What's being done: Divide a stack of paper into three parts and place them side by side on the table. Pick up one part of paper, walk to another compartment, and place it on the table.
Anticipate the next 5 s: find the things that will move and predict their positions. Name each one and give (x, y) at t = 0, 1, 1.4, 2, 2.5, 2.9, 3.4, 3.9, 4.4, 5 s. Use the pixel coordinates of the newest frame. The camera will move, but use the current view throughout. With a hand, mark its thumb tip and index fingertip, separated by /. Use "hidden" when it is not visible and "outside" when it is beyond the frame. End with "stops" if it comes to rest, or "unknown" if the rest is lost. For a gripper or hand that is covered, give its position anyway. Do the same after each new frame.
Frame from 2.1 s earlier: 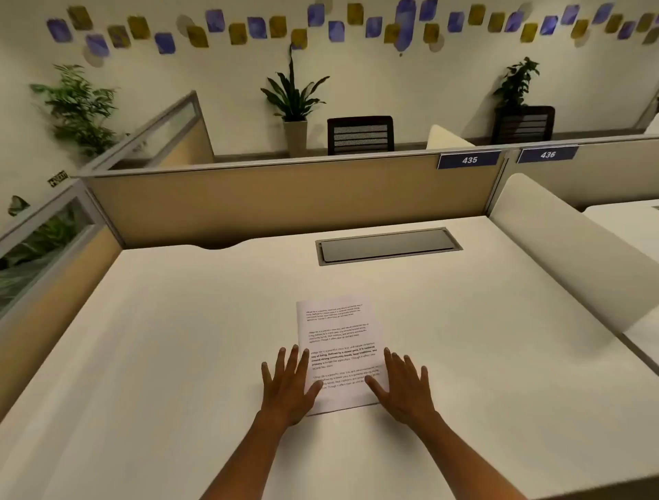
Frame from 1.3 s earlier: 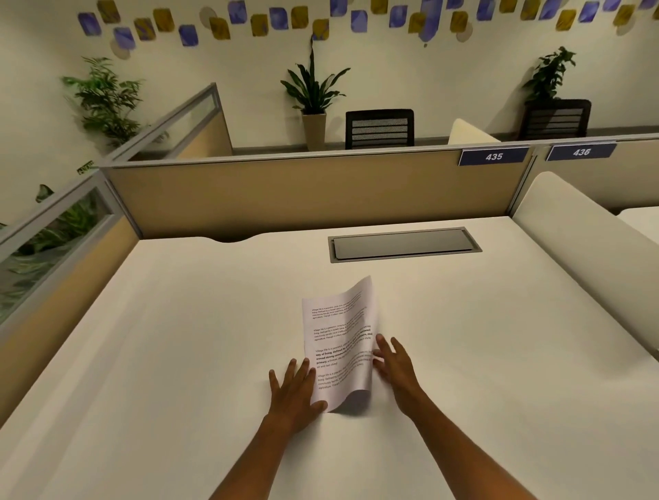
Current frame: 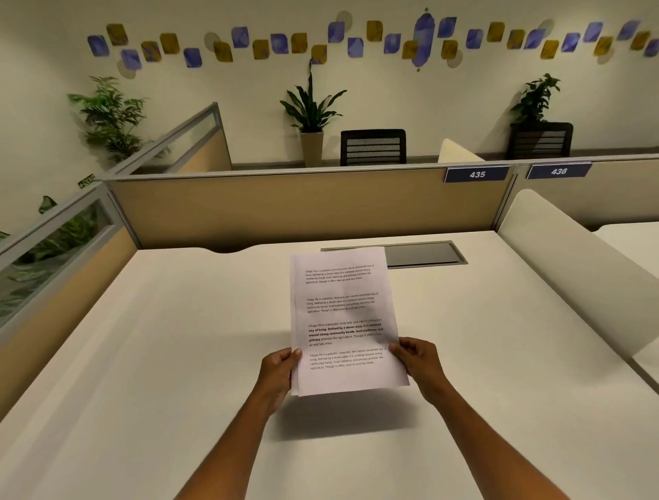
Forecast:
printed white paper sheet: (345, 320) (439, 343) (442, 350) stops
printed white paper sheet: hidden (316, 316) (331, 325) (363, 333) (352, 322) (343, 321) (335, 345) (326, 342) stops
printed white paper sheet: hidden hidden hidden hidden (285, 324) (248, 319) (224, 345) (222, 356) stops
left hand: (301, 353)/(307, 352) (281, 347)/(281, 346) (293, 357)/(294, 358) (321, 370)/(322, 371) (268, 354)/(271, 355) (209, 351)/(212, 355) (184, 367)/(180, 385) (167, 360)/(170, 376) (178, 392)/(167, 375) (189, 396)/(179, 372)
right hand: (391, 347)/(386, 346) (485, 365)/(479, 364) (484, 360)/(492, 351) (401, 352)/(404, 347) (392, 337)/(391, 337) (381, 336)/(381, 336) (372, 355)/(379, 348) (327, 354)/(334, 338) (258, 374)/(273, 355) (230, 370)/(257, 356)

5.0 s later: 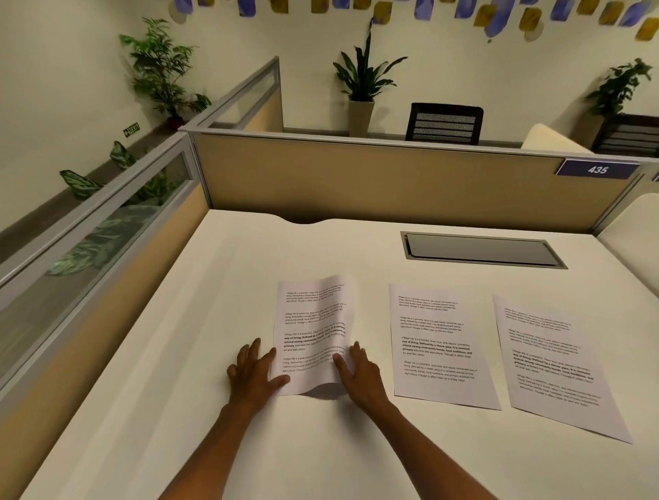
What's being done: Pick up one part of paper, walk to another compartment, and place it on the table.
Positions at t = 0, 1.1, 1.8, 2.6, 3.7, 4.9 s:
printed white paper sheet: (314, 336) (338, 329) (542, 391) outside outside outside
left hand: (287, 374)/(273, 347) (295, 343)/(273, 332) (475, 402)/(473, 390) outside outside outside
right hand: (335, 354)/(355, 342) (375, 352)/(377, 349) (599, 445)/(589, 442) outside outside outside

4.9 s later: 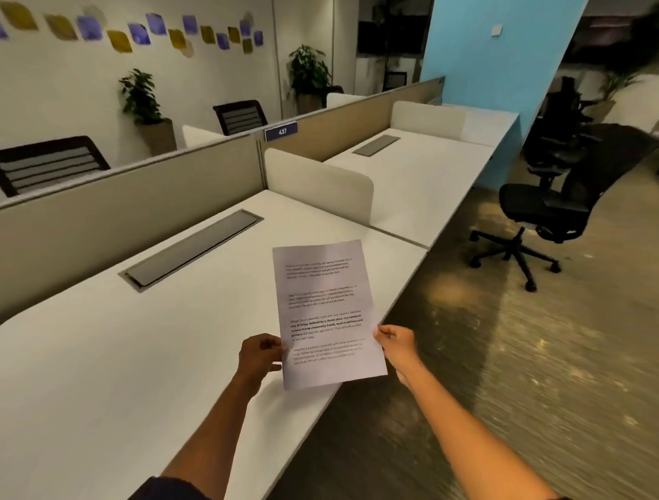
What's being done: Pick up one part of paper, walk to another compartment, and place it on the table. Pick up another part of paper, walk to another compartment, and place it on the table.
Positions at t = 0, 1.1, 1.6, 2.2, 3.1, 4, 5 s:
printed white paper sheet: (326, 313) (239, 307) (237, 315) stops
left hand: (286, 353)/(283, 349) (216, 336)/(212, 332) (220, 345)/(210, 345) (233, 341)/(208, 331) (182, 377)/(132, 382) unknown
right hand: (374, 334)/(370, 332) (276, 287)/(276, 291) (274, 295)/(274, 293) (270, 304)/(264, 293) (212, 332)/(201, 304) unknown

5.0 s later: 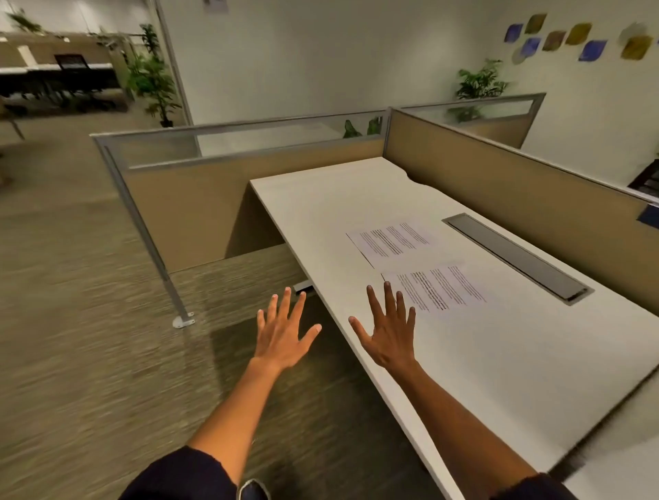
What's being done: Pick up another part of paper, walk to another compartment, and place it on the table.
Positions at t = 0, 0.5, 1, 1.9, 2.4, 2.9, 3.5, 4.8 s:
printed white paper sheet: (392, 240) (392, 240) (392, 240) (392, 240) (387, 237) (387, 243) (395, 244) outside
left hand: (318, 324)/(301, 291) (301, 246)/(295, 225) (335, 224)/(336, 208) (357, 234)/(374, 223) (357, 234)/(374, 224) (357, 232)/(375, 224) (379, 221)/(383, 222) outside
right hand: (353, 318)/(373, 285) (334, 243)/(356, 225) (365, 227)/(386, 217) (381, 234)/(412, 233) (378, 221)/(412, 227) (383, 241)/(393, 249) (390, 248)/(394, 247) outside

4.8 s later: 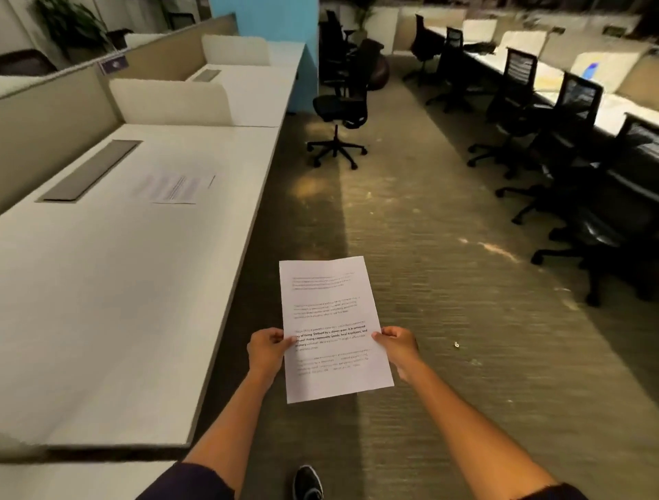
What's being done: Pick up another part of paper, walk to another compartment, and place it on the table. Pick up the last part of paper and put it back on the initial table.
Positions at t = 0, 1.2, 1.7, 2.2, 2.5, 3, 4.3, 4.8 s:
printed white paper sheet: (332, 328) (350, 145) (346, 112) (334, 92) (324, 78) (299, 71) (253, 73) (254, 72)
left hand: (298, 338)/(294, 338) (329, 155)/(328, 152) (328, 118)/(328, 118) (320, 102)/(319, 101) (313, 88)/(311, 88) (289, 81)/(289, 82) (259, 85)/(247, 85) (257, 85)/(247, 85)
right hand: (373, 336)/(374, 336) (371, 156)/(372, 154) (363, 122)/(364, 124) (348, 102)/(350, 100) (338, 85)/(339, 83) (310, 74)/(310, 75) (258, 79)/(253, 79) (260, 80)/(253, 79)

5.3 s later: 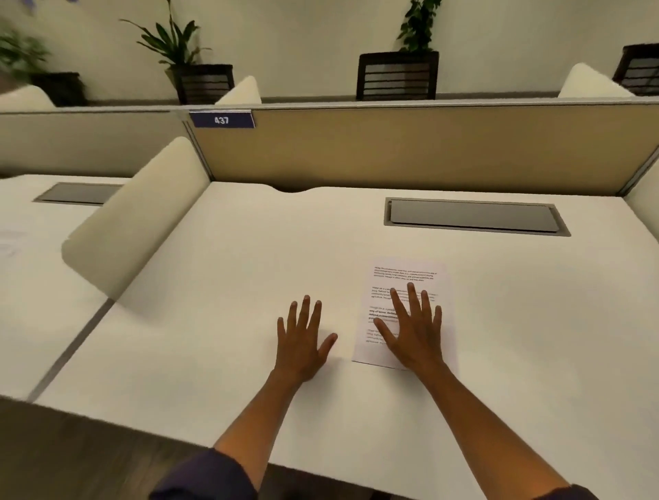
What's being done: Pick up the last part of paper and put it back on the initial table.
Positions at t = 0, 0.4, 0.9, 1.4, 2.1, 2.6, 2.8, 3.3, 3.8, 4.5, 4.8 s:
left hand: (332, 335)/(315, 302) (213, 375)/(185, 347) outside outside outside outside outside outside outside outside outside
right hand: (378, 322)/(394, 291) (249, 356)/(263, 314) outside outside outside outside outside outside outside outside outside

